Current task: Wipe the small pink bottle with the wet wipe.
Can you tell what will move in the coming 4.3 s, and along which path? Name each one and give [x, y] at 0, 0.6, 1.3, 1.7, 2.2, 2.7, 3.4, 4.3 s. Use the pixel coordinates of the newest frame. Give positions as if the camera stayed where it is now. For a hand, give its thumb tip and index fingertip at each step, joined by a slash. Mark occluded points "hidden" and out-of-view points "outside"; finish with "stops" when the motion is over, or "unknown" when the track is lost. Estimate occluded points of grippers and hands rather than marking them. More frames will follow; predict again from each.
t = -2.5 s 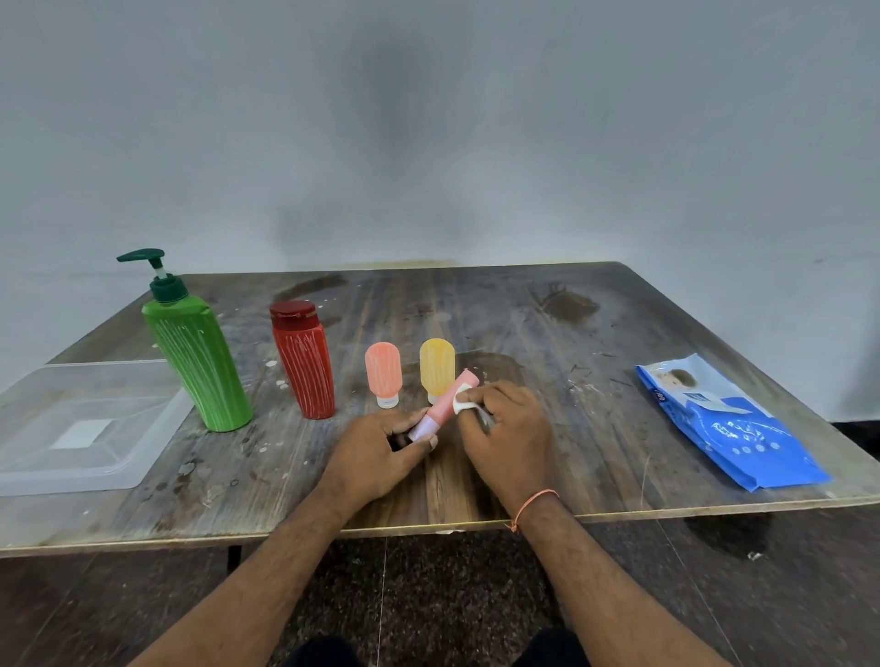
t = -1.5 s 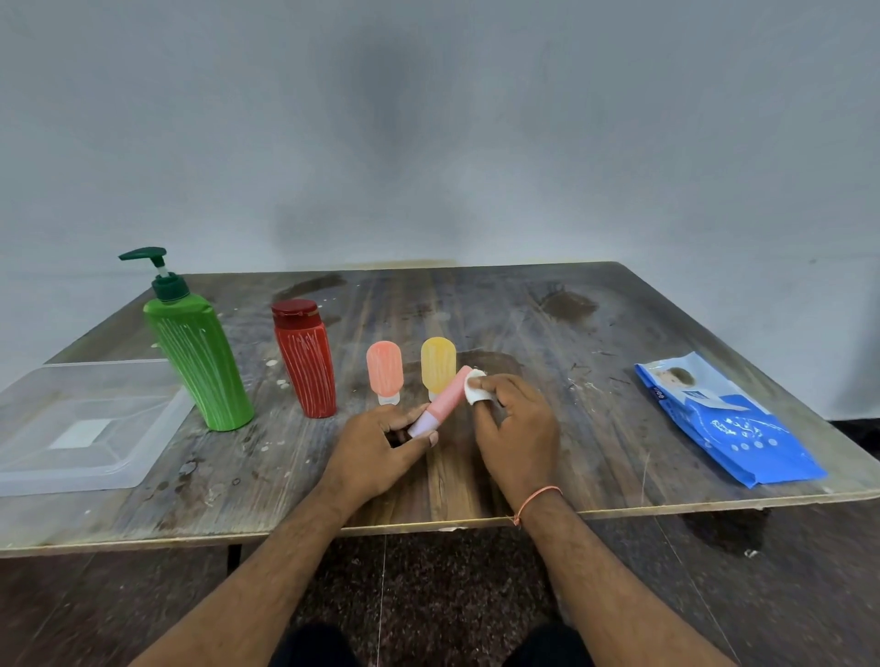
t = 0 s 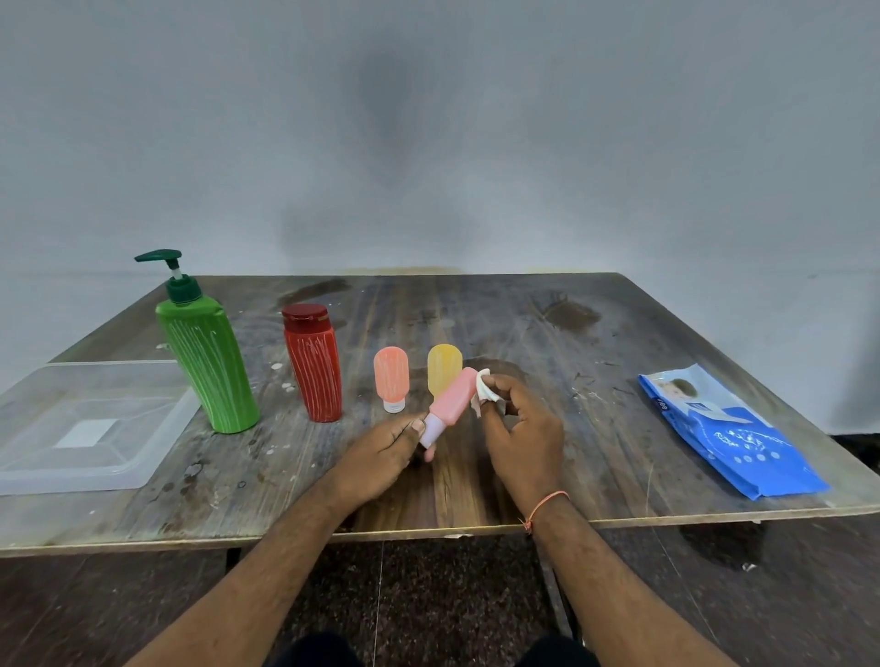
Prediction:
white wet wipe: [485, 392] [479, 397] [462, 428] [467, 420] [474, 425] [477, 407] [474, 413] [459, 420]
left hand: [420, 421]/[432, 454] [418, 418]/[432, 451] [428, 418]/[435, 453] [429, 419]/[442, 414] [441, 451]/[426, 430] [429, 447]/[411, 426] [438, 437]/[439, 425] [428, 417]/[431, 448]
right hand: [487, 401]/[485, 376] [478, 404]/[477, 386] [466, 421]/[461, 401] [476, 418]/[472, 395] [475, 409]/[475, 388] [485, 405]/[488, 382] [478, 409]/[477, 386] [466, 422]/[461, 394]

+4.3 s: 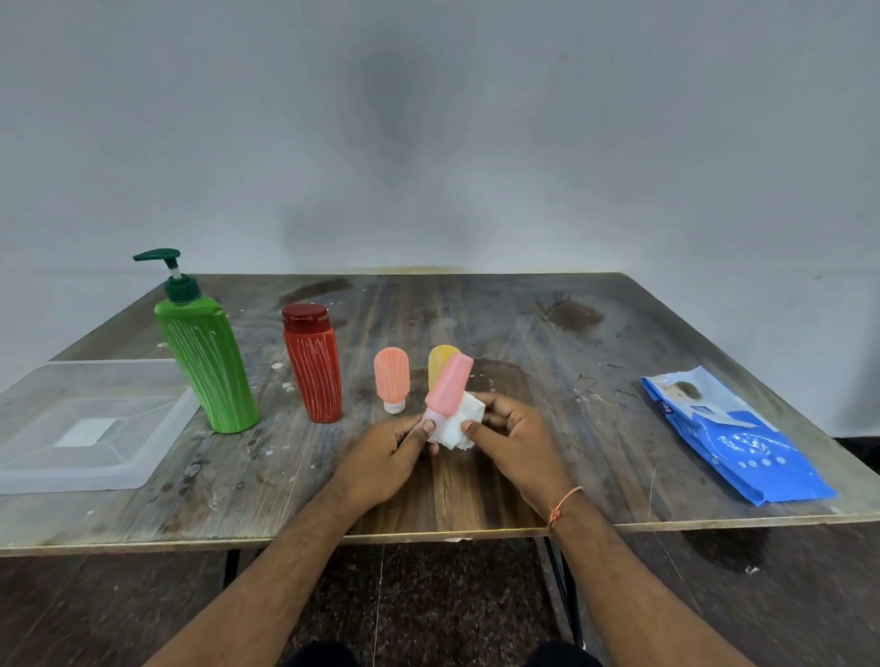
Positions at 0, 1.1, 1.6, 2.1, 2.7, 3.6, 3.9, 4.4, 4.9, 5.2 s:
small pink bottle: [447, 391] [513, 396] [521, 373] [523, 375] [504, 395] [473, 440] [486, 445] [471, 419] [465, 423] [466, 429]
white wet wipe: [461, 422] [583, 431] [580, 430] [578, 432] [571, 432] [501, 436] [518, 428] [515, 421] [501, 427] [497, 427]
left hand: [429, 419]/[432, 451] [527, 423]/[508, 399] [524, 405]/[511, 381] [520, 409]/[495, 375] [511, 397]/[497, 373] [481, 446]/[473, 424] [486, 455]/[480, 422] [470, 435]/[459, 399] [467, 437]/[454, 403] [471, 440]/[461, 408]
right hand: [467, 425]/[462, 396] [590, 439]/[594, 413] [587, 437]/[590, 412] [586, 438]/[588, 412] [579, 434]/[580, 408] [517, 451]/[500, 425] [515, 457]/[506, 424] [504, 421]/[503, 413] [494, 432]/[494, 424] [497, 434]/[489, 412]

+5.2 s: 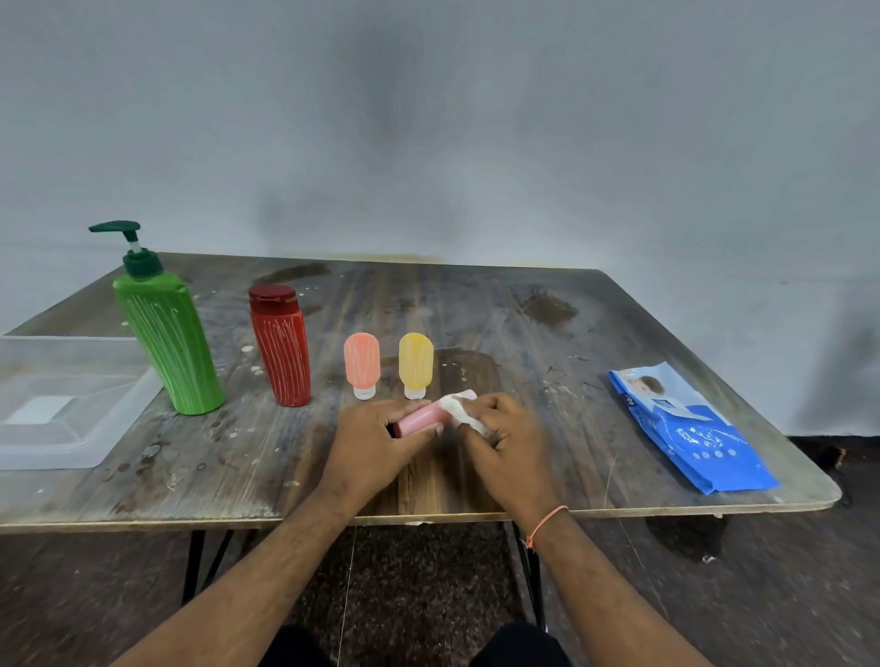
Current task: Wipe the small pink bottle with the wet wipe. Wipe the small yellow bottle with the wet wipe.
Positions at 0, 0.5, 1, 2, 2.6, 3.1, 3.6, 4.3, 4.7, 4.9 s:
small pink bottle: [432, 415] [426, 412] [455, 393] [488, 367] stops
white wet wipe: [463, 414] [461, 413] [533, 409] [533, 411] [530, 412] [524, 416] [465, 418] [436, 404] [428, 408] [433, 400]
left hand: [437, 426]/[428, 394] [430, 425]/[424, 395] [457, 406]/[450, 380] [492, 384]/[475, 352] [443, 412]/[427, 400] [435, 396]/[417, 380] [420, 413]/[413, 403] [416, 410]/[420, 396] stops
right hand: [463, 421]/[456, 400] [457, 424]/[453, 402] [528, 406]/[530, 394] [525, 410]/[527, 393] [524, 413]/[524, 398] [519, 417]/[519, 403] [458, 420]/[456, 407] [434, 406]/[433, 391] [429, 411]/[429, 395] [435, 406]/[433, 388]

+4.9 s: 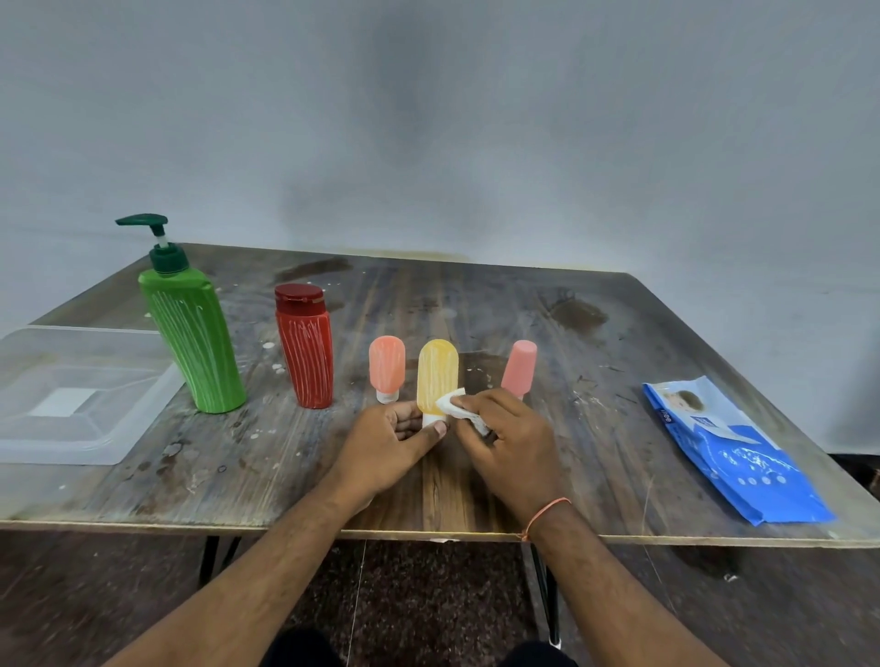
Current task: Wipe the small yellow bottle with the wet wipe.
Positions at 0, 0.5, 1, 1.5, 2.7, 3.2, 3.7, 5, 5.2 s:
small yellow bottle: [437, 380] [440, 381] [442, 381] [447, 387] [448, 387] [449, 393] [450, 394] [442, 382] [451, 387]
white wet wipe: [461, 410] [456, 418] [451, 417] [459, 418] [449, 422] [454, 429] [463, 419] [486, 404] [487, 403]
left hand: [441, 426]/[442, 405] [442, 428]/[444, 405] [439, 429]/[445, 404] [444, 430]/[454, 413] [445, 436]/[443, 416] [444, 441]/[441, 422] [447, 441]/[441, 422] [444, 419]/[444, 409] [450, 423]/[451, 415]
right hand: [463, 416]/[461, 397] [461, 418]/[460, 405] [459, 420]/[456, 403] [466, 418]/[462, 404] [458, 423]/[452, 408] [456, 424]/[455, 416] [466, 414]/[461, 405] [482, 397]/[482, 392] [480, 396]/[483, 388]

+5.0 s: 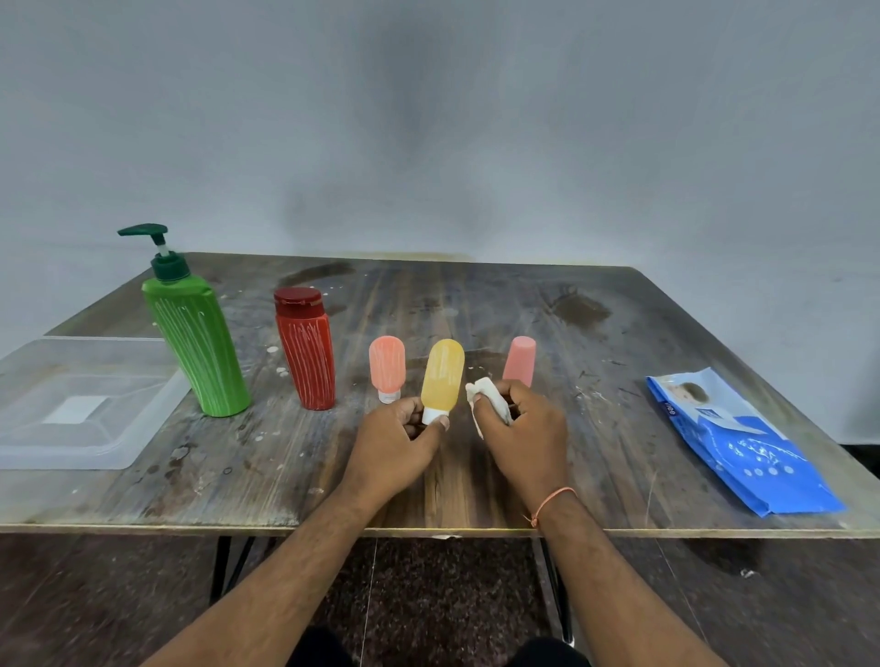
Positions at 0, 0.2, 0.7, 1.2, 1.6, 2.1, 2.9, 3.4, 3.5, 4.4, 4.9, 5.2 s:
small yellow bottle: [441, 380] [451, 384] [450, 383] [455, 387] [455, 388] [460, 391] [464, 395] [463, 396] [463, 397] [444, 373] stops
white wet wipe: [485, 400] [486, 399] [472, 400] [470, 413] [471, 412] [474, 411] [474, 411] [474, 405] [464, 412] [477, 402] [483, 391] [484, 391]
left hand: [444, 417]/[445, 406] [451, 421]/[452, 412] [447, 422]/[451, 417] [447, 426]/[453, 416] [447, 429]/[453, 425] [450, 432]/[456, 420] [449, 434]/[454, 415] [454, 433]/[452, 425] [450, 434]/[451, 429] [442, 410]/[446, 398] stops
right hand: [481, 394]/[482, 389] [479, 393]/[482, 384] [471, 406]/[468, 387] [467, 411]/[464, 398] [469, 410]/[466, 400] [474, 406]/[472, 401] [472, 404]/[471, 403] [475, 404]/[472, 390] [465, 408]/[463, 398] [488, 397]/[472, 383] [481, 386]/[493, 375] [485, 392]/[484, 375]

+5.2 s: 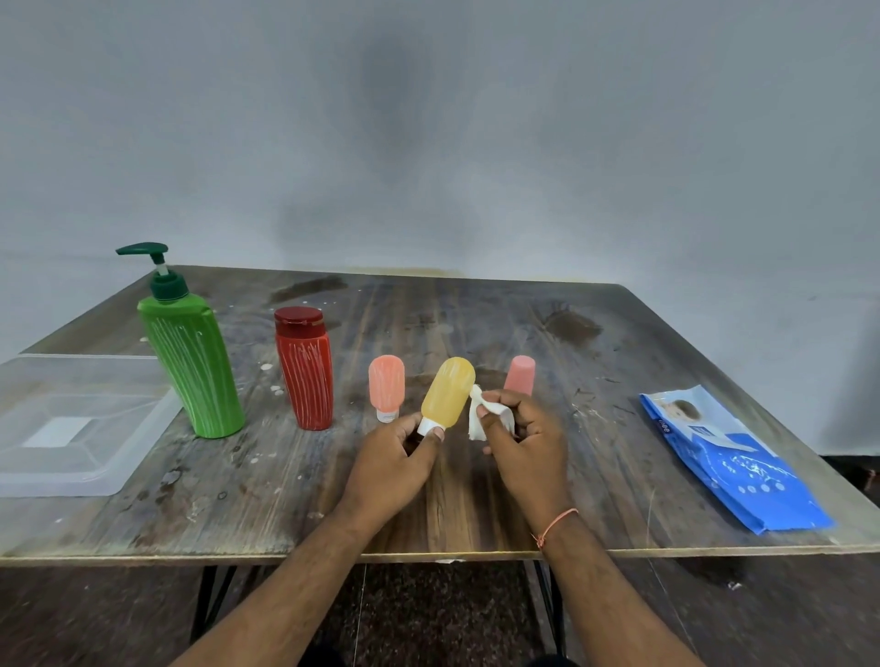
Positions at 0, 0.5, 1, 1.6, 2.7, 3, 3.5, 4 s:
small yellow bottle: [447, 396] [452, 401] [455, 403] [460, 409] [460, 410] [462, 412] [462, 417] [463, 420]
white wet wipe: [485, 411] [485, 424] [490, 420] [493, 416] [491, 425] [491, 422] [498, 422] [494, 428]
left hand: [440, 426]/[443, 422] [442, 432]/[448, 434] [444, 435]/[450, 433] [448, 442]/[448, 438] stops
right hand: [486, 412]/[486, 395] [485, 407]/[485, 399] [480, 418]/[484, 404] [484, 416]/[485, 402] [481, 422]/[479, 408] [483, 420]/[480, 405] [489, 420]/[487, 407] [485, 424]/[482, 413]

